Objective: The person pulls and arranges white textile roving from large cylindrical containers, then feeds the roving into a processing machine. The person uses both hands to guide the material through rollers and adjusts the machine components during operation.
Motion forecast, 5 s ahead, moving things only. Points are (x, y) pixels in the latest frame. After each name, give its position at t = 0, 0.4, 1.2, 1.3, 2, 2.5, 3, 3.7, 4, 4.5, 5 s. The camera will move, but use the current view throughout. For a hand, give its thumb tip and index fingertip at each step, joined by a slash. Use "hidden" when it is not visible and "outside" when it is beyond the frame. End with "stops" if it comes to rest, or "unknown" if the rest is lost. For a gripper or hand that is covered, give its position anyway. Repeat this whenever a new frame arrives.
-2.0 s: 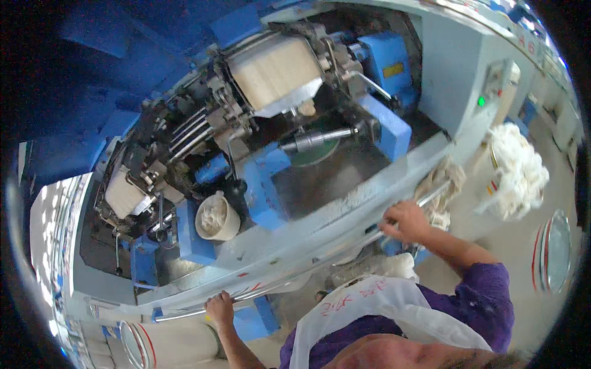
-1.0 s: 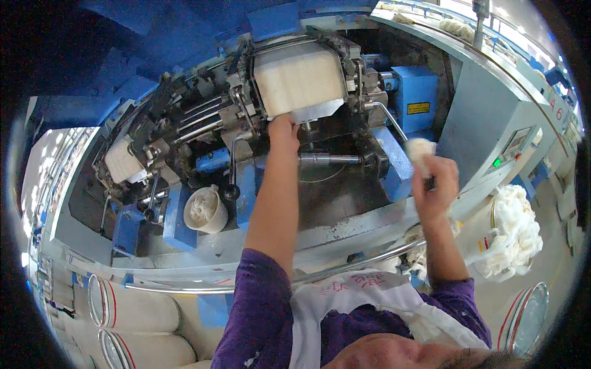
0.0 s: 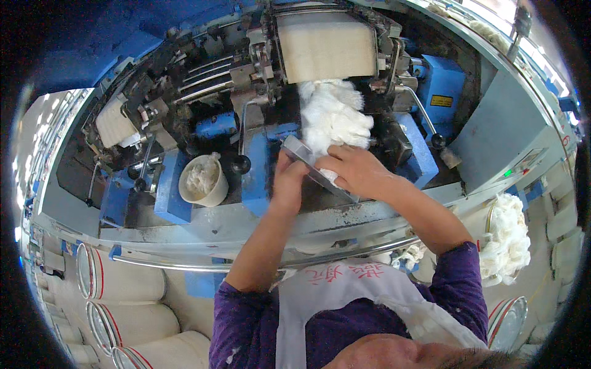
metal funnel guide plate: (318, 174) (337, 179) hidden hidden hidden hidden hidden hidden hidden hidden hidden
cream cloth roller cover: (327, 47) (327, 47) (318, 39) (317, 11) outside outside outside outside outside stops
large white fiber clump: (334, 120) (334, 124) (343, 180) stops
grayish cotton cleaning wad: (200, 176) (200, 176) (200, 176) (200, 176) hidden hidden hidden (212, 178) (200, 145) (334, 45) (334, 31)
left hand: (305, 164)/(302, 144) (313, 155)/(307, 155) (335, 193)/(330, 174) (334, 186)/(330, 164) (345, 52)/(321, 50) (358, 63)/(348, 49) (231, 135)/(227, 122) (216, 188)/(220, 181) (188, 159)/(194, 149) (312, 45)/(319, 42) (315, 34)/(315, 28)
right hand: (340, 178)/(320, 164) (353, 103)/(361, 84) (356, 51)/(327, 30) (358, 21)/outside outside outside outside outside outside stops

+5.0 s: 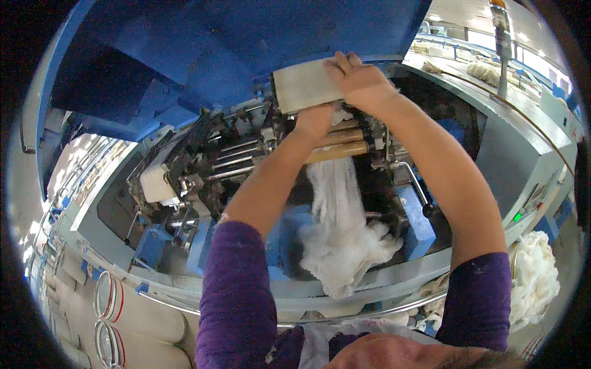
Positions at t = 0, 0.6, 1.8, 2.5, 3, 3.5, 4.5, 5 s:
cream cloth roller cover: (310, 86) (322, 126) (329, 137) stops
large white fiber clump: (345, 254) (345, 254) (358, 260) (351, 265) (352, 267) (365, 257) (356, 268) (386, 281)
grayish cotton cleaning wad: (340, 114) (232, 238) (229, 246) stops
white roving end: (333, 182) (333, 182) (338, 181) (339, 185) (337, 189) (327, 194) (339, 175) (336, 187)
left hand: (324, 119)/(324, 113) (220, 248)/(226, 236) (336, 288)/(334, 269) (233, 303)/(226, 284) (232, 305)/(226, 286) (314, 296)/(299, 266) (353, 183)/(360, 189) (378, 293)/(380, 271)
right hand: (348, 82)/(330, 60) (357, 130)/(339, 98) (353, 206)/(360, 190) (350, 212)/(351, 203) (352, 228)/(359, 219) (346, 279)/(350, 271) (356, 250)/(351, 245) (382, 295)/(389, 274)

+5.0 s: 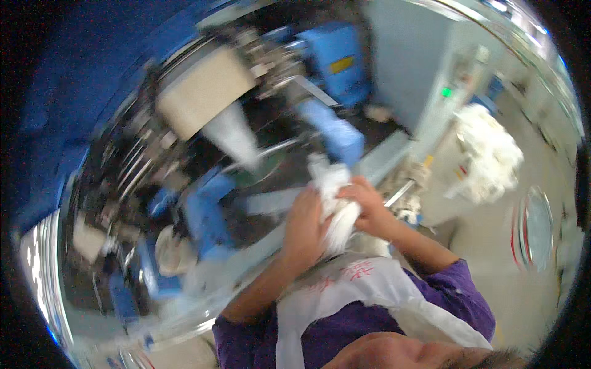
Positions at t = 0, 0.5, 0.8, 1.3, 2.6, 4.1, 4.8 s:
large white fiber clump: (334, 203) (461, 162) (482, 164) hidden hidden hidden hidden
white roving end: (233, 135) (233, 135) (233, 135) (233, 135) (219, 121) (207, 124) (214, 123)
short white roving strand: hidden hidden hidden hidden hidden (256, 145) (284, 152)
left hand: (333, 218)/(322, 196) (352, 236)/(361, 223) (316, 225)/(323, 217) (326, 260)/(326, 245) (222, 122)/(214, 123) (201, 121)/(196, 120) (206, 122)/(201, 120)
right hand: (338, 218)/(333, 195) (473, 153)/(480, 146) (499, 124)/(508, 117) (416, 192)/(416, 182) (228, 120)/(225, 115) (269, 150)/(270, 147) (263, 137)/(267, 136)

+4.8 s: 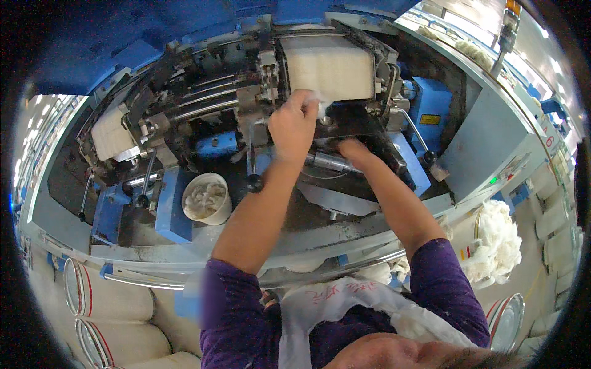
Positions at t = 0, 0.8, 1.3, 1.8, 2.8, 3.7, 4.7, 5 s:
white roving end: (322, 107) (327, 122) (327, 122) (327, 122) (326, 117) (321, 97) (327, 117) (332, 117)
short white roving strand: (359, 165) (406, 198) (390, 213) (450, 262) hidden hidden hidden hidden
left hand: (315, 102)/(310, 97) (399, 196)/(397, 191) (382, 192)/(385, 189) (408, 314)/(420, 306) (344, 161)/(347, 153) (308, 57)/(303, 44) (320, 143)/(323, 145) (325, 142)/(322, 148)
right hand: (332, 142)/(333, 143) (416, 193)/(398, 206) (400, 201)/(381, 210) (460, 261)/(460, 252) (383, 176)/(380, 162) (335, 108)/(325, 93) (335, 133)/(328, 131) (336, 146)/(330, 149)

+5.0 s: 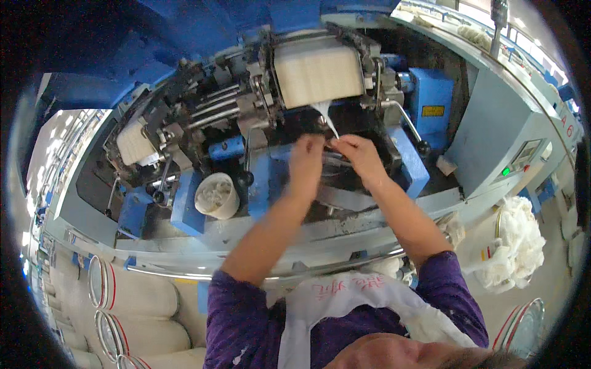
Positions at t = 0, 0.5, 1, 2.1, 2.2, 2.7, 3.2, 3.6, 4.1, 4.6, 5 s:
metal funnel guide plate: (343, 198) (327, 192) (321, 156) (322, 111) (322, 111) (319, 109) (320, 108) (325, 104) (333, 110) (339, 117) (334, 130)
white roving end: (327, 116) (324, 118) (325, 114) hidden hidden (333, 135) hidden hidden hidden hidden hidden
left hand: (323, 141)/(323, 146) (331, 127)/(324, 131) (331, 124)/(326, 126) (327, 137)/(318, 116) (326, 136)/(316, 115) (324, 132)/(312, 109) (323, 129)/(311, 108) (312, 114)/(311, 106) (312, 116)/(313, 108) (314, 114)/(317, 107) (316, 112)/(317, 103)
right hand: (333, 144)/(329, 147) (352, 215)/(356, 189) (360, 158)/(353, 142) (334, 142)/(337, 141) (333, 147)/(336, 148) (331, 146)/(338, 148) (334, 138)/(342, 128) (328, 118)/(333, 111) (330, 124)/(336, 119) (329, 134)/(336, 134) (327, 136)/(329, 132)

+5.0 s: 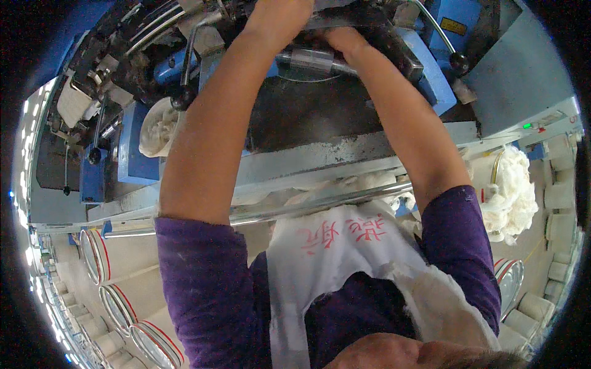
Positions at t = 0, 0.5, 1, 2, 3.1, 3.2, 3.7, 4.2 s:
metal funnel guide plate: (325, 16) (325, 5) outside (319, 3) (315, 11) (312, 6) outside outside
left hand: (295, 5)/outside (295, 2)/outside (290, 4)/outside (288, 1)/outside outside outside (285, 1)/outside (292, 1)/outside
right hand: (310, 37)/(312, 33) (317, 38)/(319, 36) outside (343, 34)/(340, 30) (318, 28)/(323, 28) (323, 29)/(330, 30) (340, 51)/(350, 52) (329, 18)/(338, 11)

